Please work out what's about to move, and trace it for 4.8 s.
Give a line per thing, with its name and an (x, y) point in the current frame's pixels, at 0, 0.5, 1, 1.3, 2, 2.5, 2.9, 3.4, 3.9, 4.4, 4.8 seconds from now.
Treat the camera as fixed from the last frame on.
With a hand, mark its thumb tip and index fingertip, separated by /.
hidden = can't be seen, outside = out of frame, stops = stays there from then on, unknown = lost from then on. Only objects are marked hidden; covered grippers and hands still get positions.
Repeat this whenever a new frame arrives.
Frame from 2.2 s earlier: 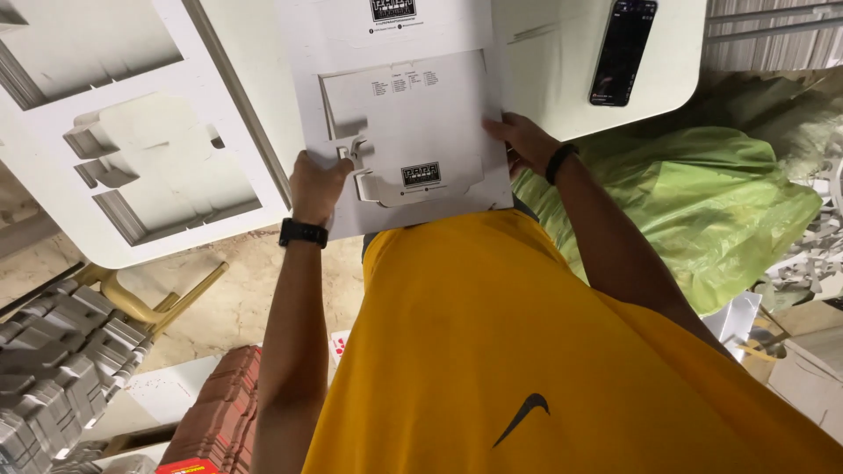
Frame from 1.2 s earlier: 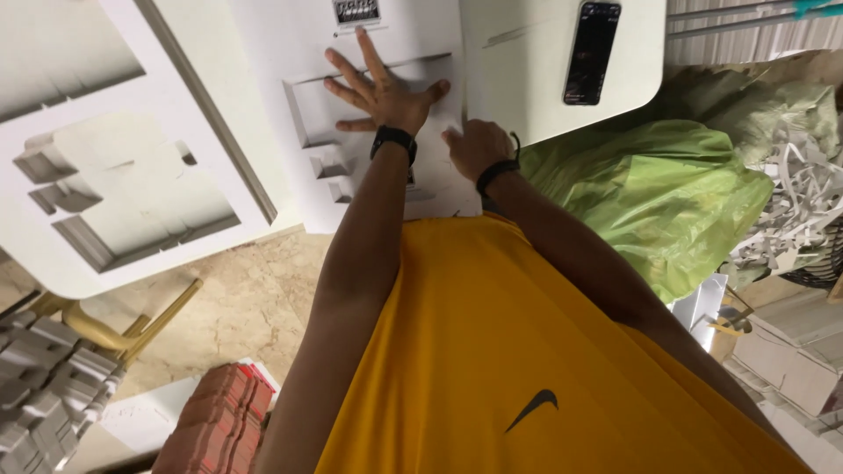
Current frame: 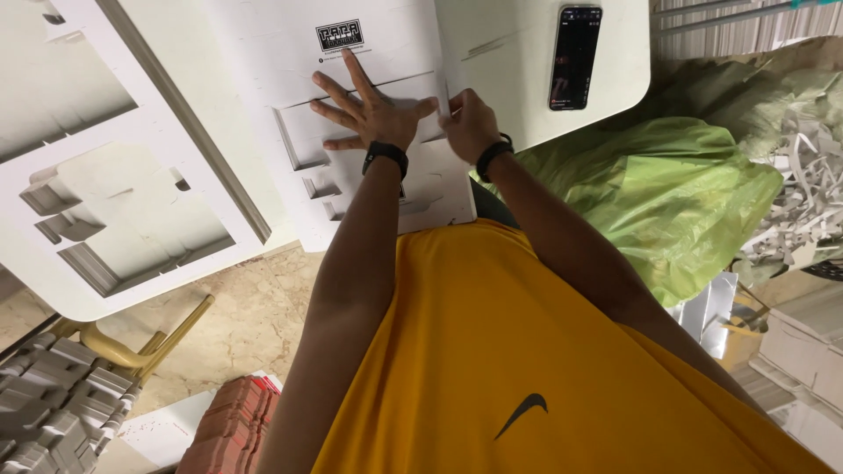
left hand: (435, 102)/(339, 49) (441, 143)/(367, 71) (446, 158)/(376, 85) (446, 156)/(372, 84) (440, 162)/(372, 87) (442, 159)/(374, 85) (445, 155)/(374, 88) (438, 181)/(394, 91) stops
right hand: (441, 113)/(448, 109) (454, 152)/(456, 148) (454, 151)/(459, 148) (455, 151)/(461, 150) (433, 139)/(461, 156) (436, 147)/(468, 155) (441, 165)/(458, 172) (443, 175)/(451, 182) (435, 162)/(442, 171) (438, 163)/(442, 174) (451, 160)/(465, 142)

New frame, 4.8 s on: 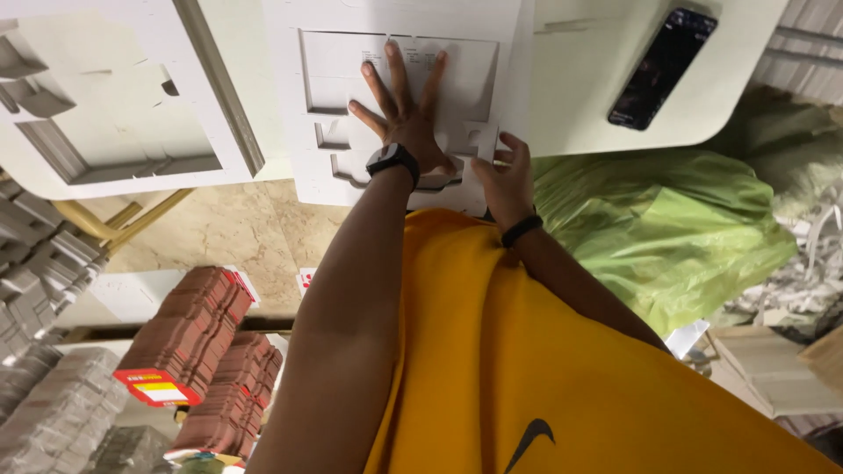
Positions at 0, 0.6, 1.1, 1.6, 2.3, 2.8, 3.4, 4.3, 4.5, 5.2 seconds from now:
stack of large white die-cut cardboard sheets: (402, 17) outside outside (407, 6) (418, 10) (416, 4) (413, 4) outside outside outside
bunch of white printed flat box blanks: (400, 112) (389, 108) (387, 109) (389, 109) (395, 103) (396, 107) (396, 103) (397, 106) (397, 106) (397, 92)
left hand: (453, 173)/(438, 54) (466, 111)/(384, 17) (468, 146)/(427, 38) (453, 140)/(431, 37) (450, 139)/(430, 34) (458, 144)/(438, 39) (463, 123)/(427, 35) (415, 215)/(421, 138) (393, 208)/(394, 177) (395, 209)/(398, 181)
right hand: (475, 158)/(496, 138) (454, 114)/(482, 149) (457, 119)/(483, 141) (453, 121)/(477, 143) (455, 123)/(485, 142) (446, 120)/(448, 119) (481, 106)/(491, 147) (462, 177)/(469, 168) (511, 163)/(470, 165) (411, 179)/(428, 148)

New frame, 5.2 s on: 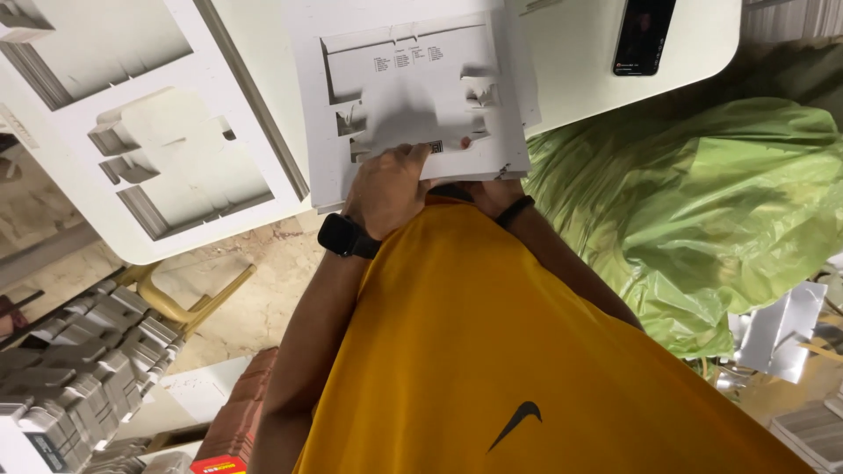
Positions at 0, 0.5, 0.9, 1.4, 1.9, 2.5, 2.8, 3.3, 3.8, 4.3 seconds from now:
bunch of white printed flat box blanks: (414, 101) (448, 129) (627, 150) (626, 117) (606, 82) (533, 106) (525, 103) outside outside outside
left hand: (430, 183)/(428, 156) (394, 86)/(398, 65) (430, 180)/(425, 170) (428, 147)/(418, 102) (499, 88)/(495, 53) (541, 98)/(530, 97) (536, 126)/(510, 132) (486, 132)/(464, 124) (495, 178)/(472, 170) (444, 192)/(442, 173)
right hand: (442, 174)/(452, 145) (497, 157)/(498, 154) (660, 189)/(673, 191) (723, 165)/(745, 151) outside (624, 92)/(606, 84) (633, 83)/(622, 71) outside unknown

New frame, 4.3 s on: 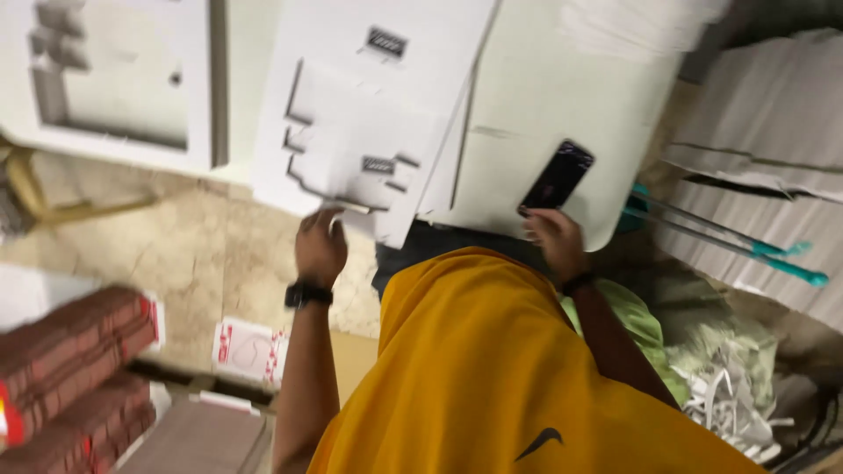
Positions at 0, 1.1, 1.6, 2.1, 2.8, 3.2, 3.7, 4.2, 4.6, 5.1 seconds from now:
stack of large white die-cut cardboard sheets: (375, 72) (372, 82) (368, 87) (380, 93) outside (497, 209) (315, 158) outside (266, 36) (490, 179)
left hand: (339, 226)/(345, 210) (338, 221)/(343, 210) (324, 211)/(338, 194) (310, 200)/(326, 183) (336, 143)/(381, 97) (181, 141)/(271, 155) outside outside/(138, 49) outside/(326, 436) outside/(109, 299)
right hand: (527, 222)/(526, 215) (425, 278)/(430, 272) (410, 320)/(415, 318) (433, 303)/(436, 301) (435, 305)/(431, 302) (499, 283)/(505, 271) (494, 278)/(498, 267) (472, 261)/(478, 249) (486, 277)/(533, 260) (507, 259)/(583, 244)

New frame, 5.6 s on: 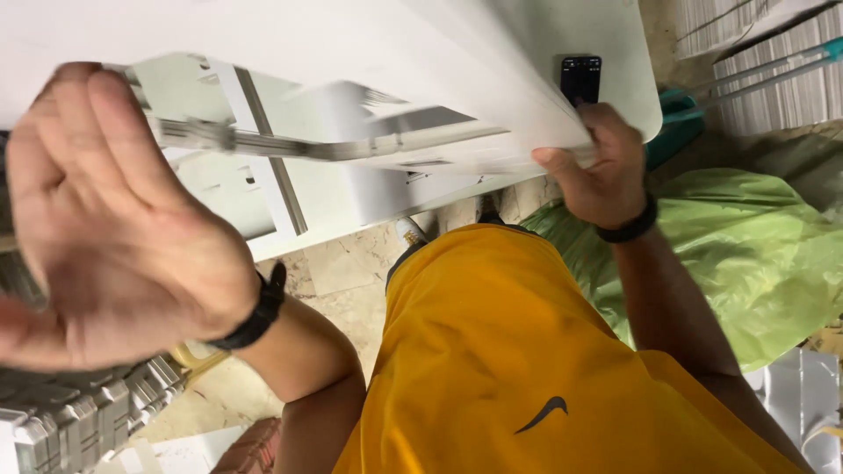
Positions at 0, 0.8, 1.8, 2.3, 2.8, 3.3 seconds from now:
stack of large white die-cut cardboard sheets: (382, 79) (350, 221) (357, 150) (351, 145) (395, 132) (391, 135)
left hand: outside/(22, 112) (385, 210)/(375, 180) (411, 164)/(392, 142) (407, 168)/(385, 148) (399, 166)/(378, 139) (408, 159)/(392, 138)
right hand: (541, 148)/(562, 127) (463, 204)/(442, 206) (428, 137)/(427, 143) (451, 154)/(448, 124) (589, 155)/(619, 111) (561, 145)/(585, 109)

